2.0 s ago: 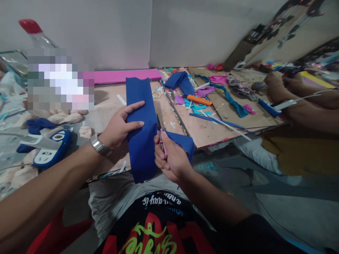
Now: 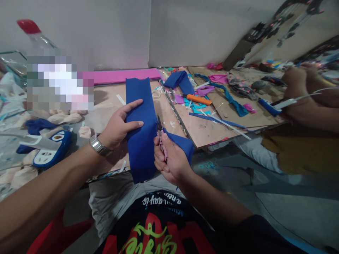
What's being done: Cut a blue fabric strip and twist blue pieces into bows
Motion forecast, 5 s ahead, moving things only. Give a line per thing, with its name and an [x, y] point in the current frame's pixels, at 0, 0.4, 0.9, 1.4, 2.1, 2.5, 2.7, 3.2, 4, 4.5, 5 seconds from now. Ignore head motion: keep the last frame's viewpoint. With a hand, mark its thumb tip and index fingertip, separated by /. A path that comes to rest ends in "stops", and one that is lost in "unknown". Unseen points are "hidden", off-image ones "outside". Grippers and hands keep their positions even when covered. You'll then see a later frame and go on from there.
wide blue fabric strip: [146, 134] [146, 135] [146, 135] [146, 135] [147, 135] [146, 135] [146, 134] [146, 133] [144, 135] [142, 132] [139, 132]
left hand: [146, 123]/[142, 100] [146, 124]/[143, 100] [146, 122]/[142, 100] [146, 124]/[143, 100] [148, 127]/[145, 101] [148, 127]/[145, 99] [148, 126]/[134, 89] [148, 125]/[122, 87] [143, 114]/[128, 89] [143, 116]/[142, 109] [140, 114]/[139, 105]

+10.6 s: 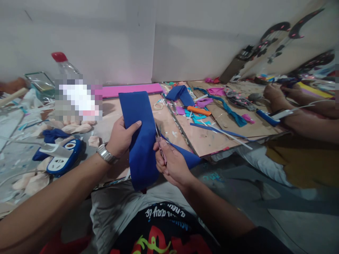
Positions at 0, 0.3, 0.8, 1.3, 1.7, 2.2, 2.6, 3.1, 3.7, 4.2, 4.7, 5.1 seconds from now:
left hand: [142, 121]/[139, 115] [144, 122]/[140, 116] [145, 122]/[141, 117] [146, 124]/[142, 119] [142, 118]/[141, 116] [146, 124]/[142, 121] [143, 118]/[142, 119] [142, 120]/[147, 120] [144, 121]/[143, 122] [143, 119]/[141, 119] [145, 122]/[135, 107] [142, 122]/[143, 114]
right hand: [161, 139]/[155, 149] [163, 139]/[156, 149] [161, 138]/[155, 148] [162, 135]/[156, 147] [161, 137]/[155, 148] [162, 135]/[154, 146] [161, 137]/[152, 147] [160, 139]/[149, 149] [159, 141]/[150, 149] [160, 139]/[152, 145] [158, 139]/[154, 142] [161, 139]/[157, 148]

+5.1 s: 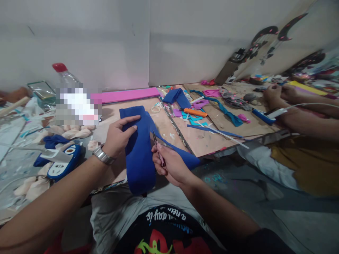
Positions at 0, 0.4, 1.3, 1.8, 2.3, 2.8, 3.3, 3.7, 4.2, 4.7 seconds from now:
wide blue fabric strip: [143, 150] [141, 147] [146, 147] [145, 147] [145, 150] [134, 145] [129, 146] [125, 148] [122, 146] [122, 146]
small pink-handled snips: [157, 148] [165, 174] [156, 104] [155, 105] [155, 103] [140, 135] [135, 140] [134, 145] [138, 149] [133, 147]
left hand: [139, 125]/[139, 117] [133, 117]/[125, 107] [136, 114]/[130, 110] [128, 122]/[131, 109] unknown
right hand: [157, 141]/[154, 150] [168, 179]/[174, 186] [147, 113]/[156, 111] [147, 114]/[154, 113] [146, 111]/[154, 112] [141, 128]/[141, 143] [135, 139]/[137, 149] [129, 144]/[135, 152] [132, 149]/[135, 154] [126, 148]/[127, 147]

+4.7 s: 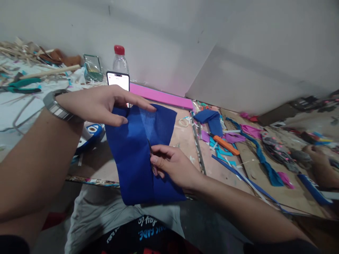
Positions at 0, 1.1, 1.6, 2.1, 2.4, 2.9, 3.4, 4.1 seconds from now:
small pink-handled snips: [154, 158] [152, 152] [151, 153] [151, 152] [151, 151] [150, 151] [150, 149] [148, 145]
right hand: [147, 157]/[146, 154] [147, 152]/[144, 151] [146, 150]/[145, 156] [146, 150]/[145, 155] [146, 149]/[146, 156] [146, 150]/[141, 150] [145, 148]/[144, 153] [143, 144]/[139, 143]

